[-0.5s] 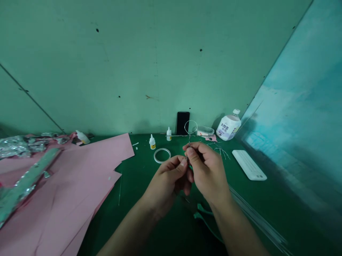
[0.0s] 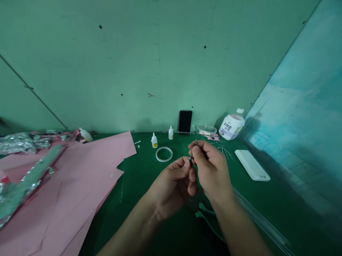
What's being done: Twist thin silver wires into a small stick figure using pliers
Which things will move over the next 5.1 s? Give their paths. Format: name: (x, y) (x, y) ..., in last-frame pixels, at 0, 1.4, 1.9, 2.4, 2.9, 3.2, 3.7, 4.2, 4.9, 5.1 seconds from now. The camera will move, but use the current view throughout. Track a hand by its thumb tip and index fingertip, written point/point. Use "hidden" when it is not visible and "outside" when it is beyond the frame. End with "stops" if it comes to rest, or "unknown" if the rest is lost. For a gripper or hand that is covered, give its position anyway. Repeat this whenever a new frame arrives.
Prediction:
twisted silver wire stick figure: (194, 146) (150, 213) (155, 222) (159, 219) (159, 231) (161, 232) (156, 227) (157, 235) (165, 244) (166, 247)
left hand: (191, 160)/(192, 168) outside outside (152, 211)/(163, 203) (152, 215)/(158, 217) (144, 222)/(159, 223) (141, 220)/(151, 221) (146, 223)/(154, 223) (157, 235)/(161, 241) (159, 238)/(163, 245)
right hand: (194, 145)/(188, 149) (148, 197)/(150, 208) (160, 229)/(160, 216) (175, 229)/(175, 233) (181, 223)/(179, 225) (183, 215)/(181, 218) (188, 211)/(187, 213) (183, 222)/(185, 220) (171, 239)/(171, 233) (173, 240)/(170, 246)

